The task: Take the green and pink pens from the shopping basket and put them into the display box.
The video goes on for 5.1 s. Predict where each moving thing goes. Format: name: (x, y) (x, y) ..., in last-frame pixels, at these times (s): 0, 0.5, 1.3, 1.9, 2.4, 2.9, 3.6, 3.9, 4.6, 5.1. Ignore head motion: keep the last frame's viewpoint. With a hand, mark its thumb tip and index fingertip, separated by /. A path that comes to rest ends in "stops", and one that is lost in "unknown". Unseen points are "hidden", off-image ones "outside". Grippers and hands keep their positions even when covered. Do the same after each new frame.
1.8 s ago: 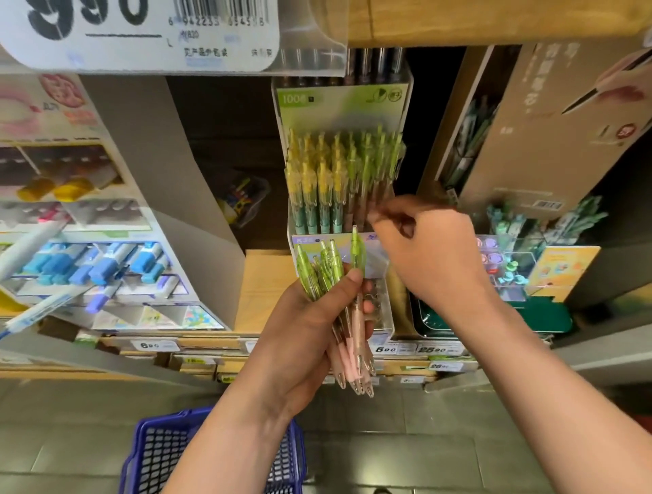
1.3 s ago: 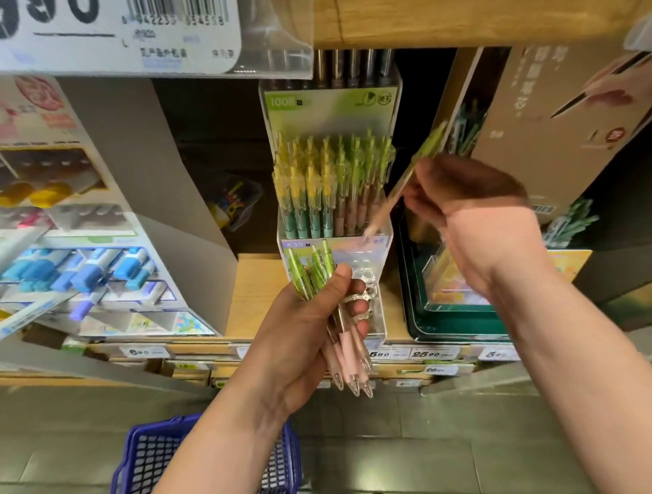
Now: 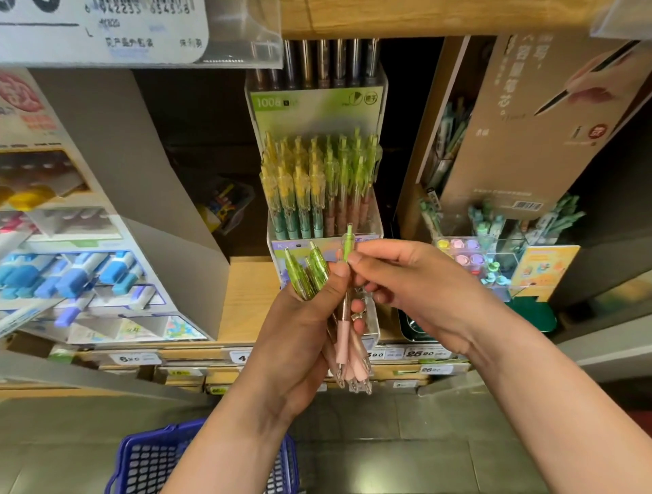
bunch of green and pink pens: (331, 319) (335, 322) (335, 328) (330, 333) (331, 329) (321, 334) (321, 338) (320, 340) (313, 337) (310, 339)
green and pink pen: (344, 304) (365, 251) (371, 195) (372, 195) (372, 195) hidden hidden hidden hidden hidden
green and pink pen: hidden hidden (345, 320) (349, 320) (350, 278) (339, 180) (331, 200) stops
green and pink pen: hidden hidden hidden hidden hidden hidden (333, 341) (332, 341) (335, 309) (370, 172)
left hand: (347, 267)/(367, 279) (350, 270)/(368, 282) (350, 294)/(358, 275) (357, 296)/(370, 290) (349, 284)/(364, 281) (335, 297)/(343, 280) (331, 299)/(346, 281) (335, 303)/(354, 291) (331, 296)/(355, 291) (324, 294)/(342, 288)
right hand: (348, 259)/(338, 264) (378, 227)/(373, 223) (375, 183)/(378, 176) (341, 265)/(344, 281) (351, 229)/(352, 234) (353, 161)/(351, 152) (339, 220)/(338, 223) (318, 281)/(314, 278) (332, 269)/(331, 257) (388, 145)/(389, 126)

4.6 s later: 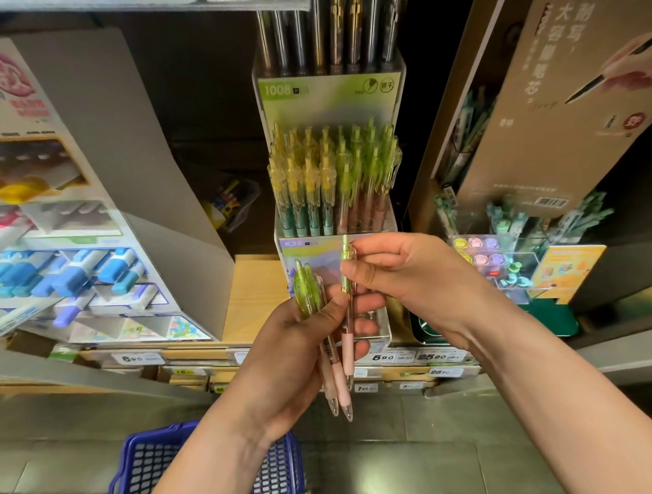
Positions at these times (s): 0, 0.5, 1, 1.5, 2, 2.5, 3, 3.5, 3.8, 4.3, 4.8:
green and pink pen: (347, 311) (388, 163) (361, 178) (359, 192) stops
green and pink pen: hidden hidden hidden (323, 332) (337, 326) (400, 165) (377, 187) (375, 192) stops
green and pink pen: hidden hidden hidden hidden hidden (331, 336) (344, 323) (361, 297) (359, 288) (433, 150) (389, 189)
left hand: (342, 296)/(368, 292) (335, 295)/(353, 288) (334, 302)/(339, 286) (332, 290)/(351, 285) (339, 287)/(375, 290) (351, 279)/(355, 294) (338, 284)/(359, 279) (367, 284)/(368, 259) (364, 281)/(368, 264) (370, 277)/(371, 273) (364, 280)/(369, 277)
right hand: (344, 268)/(342, 255) (408, 133)/(410, 111) (371, 161)/(370, 142) (362, 229)/(359, 233) (338, 277)/(333, 280) (419, 143)/(419, 132) (386, 177)/(384, 169) (383, 216)/(378, 219) (358, 255)/(357, 260) (445, 134)/(450, 124) (389, 186)/(395, 184)

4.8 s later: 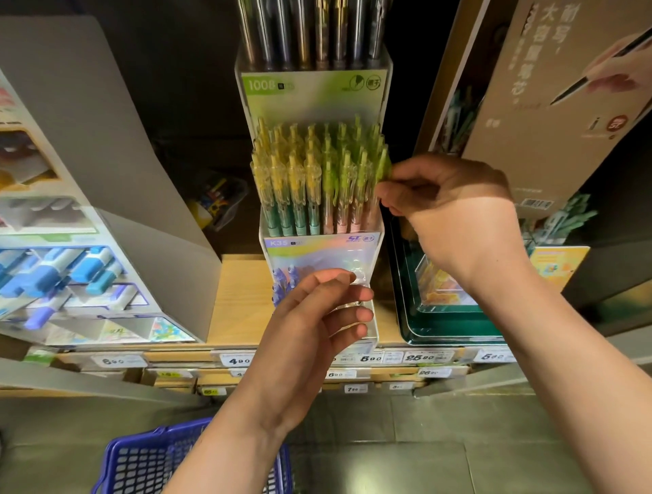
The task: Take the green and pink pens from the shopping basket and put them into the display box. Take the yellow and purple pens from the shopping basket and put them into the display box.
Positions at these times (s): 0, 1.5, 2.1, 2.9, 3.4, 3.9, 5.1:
left hand: (349, 282)/(355, 279) outside outside (182, 487)/(187, 484) (193, 482)/(198, 484) (190, 487)/(194, 490) (185, 478)/(188, 479)
right hand: (376, 186)/(382, 184) outside outside (237, 487)/(241, 490) (216, 487)/(221, 488) (217, 487)/(226, 479) (243, 482)/(251, 478)

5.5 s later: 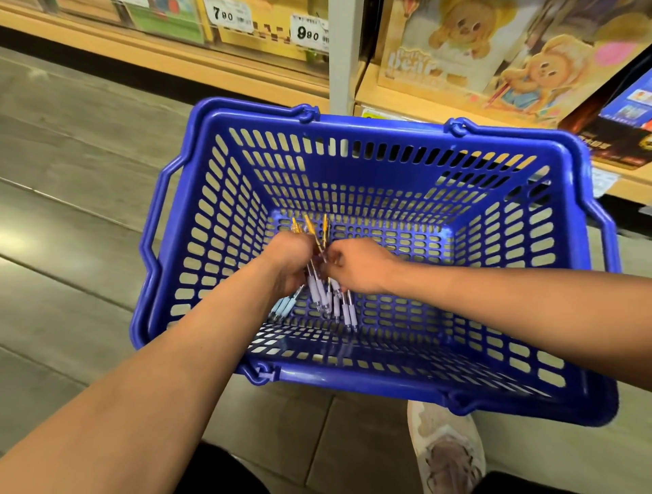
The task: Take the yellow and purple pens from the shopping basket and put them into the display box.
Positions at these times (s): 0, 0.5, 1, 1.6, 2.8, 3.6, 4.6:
bunch of yellow and purple pens: (312, 269) (301, 261) (295, 263) (293, 256) (297, 266) (288, 266) (284, 259)
left hand: (314, 242)/(322, 248) (307, 233)/(313, 235) (306, 232)/(309, 238) (300, 221)/(304, 232) (306, 234)/(313, 244) (306, 241)/(309, 246) (294, 231)/(299, 240)
right hand: (320, 263)/(329, 268) (341, 292)/(366, 297) (346, 272)/(354, 278) (323, 261)/(320, 269) (317, 286)/(319, 290) (334, 280)/(350, 290) (331, 259)/(340, 275)

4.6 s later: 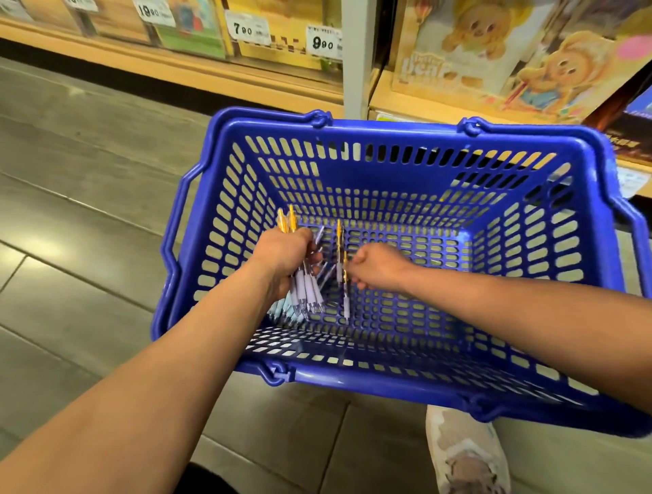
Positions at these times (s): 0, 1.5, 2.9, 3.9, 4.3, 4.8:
bunch of yellow and purple pens: (298, 261) (308, 248) hidden hidden hidden hidden
left hand: (309, 233)/(313, 242) (316, 219)/(317, 229) unknown
right hand: (345, 262)/(355, 279) (338, 249)/(342, 262) unknown

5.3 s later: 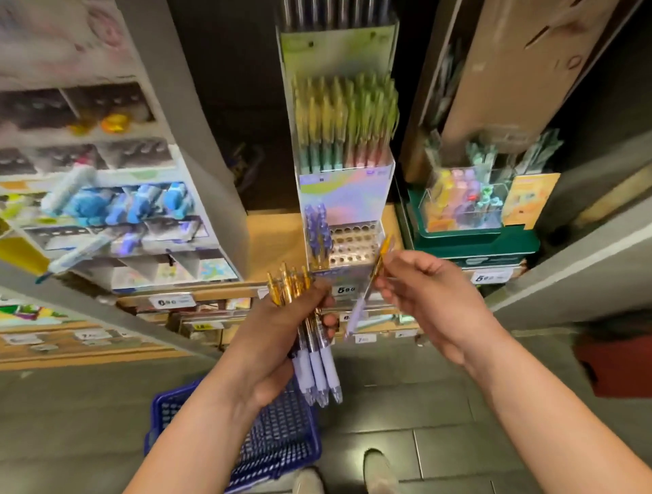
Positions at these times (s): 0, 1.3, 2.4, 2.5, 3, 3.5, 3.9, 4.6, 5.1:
bunch of yellow and purple pens: (305, 336) (325, 321) (326, 318) (324, 310) (328, 314) (331, 324) stops
yellow and purple pen: (368, 288) (341, 218) stops
yellow and purple pen: hidden hidden hidden (335, 300) (355, 241) (356, 198) (349, 216) stops
yellow and purple pen: hidden hidden hidden hidden hidden hidden (344, 320) (349, 312) (350, 262)
left hand: (329, 286)/(332, 287) (339, 281)/(341, 284) (335, 276)/(341, 276) (332, 271)/(342, 272) (341, 277)/(346, 279) (343, 289)/(344, 285) (344, 286)/(344, 286) (343, 279)/(353, 278) (336, 281)/(344, 282)
right hand: (388, 255)/(379, 255) (340, 215)/(343, 215) (333, 242)/(331, 255) (330, 264)/(324, 269) (369, 213)/(361, 214) (363, 184)/(363, 177) (351, 209)/(354, 204) (339, 271)/(333, 268) (358, 239)/(355, 228)

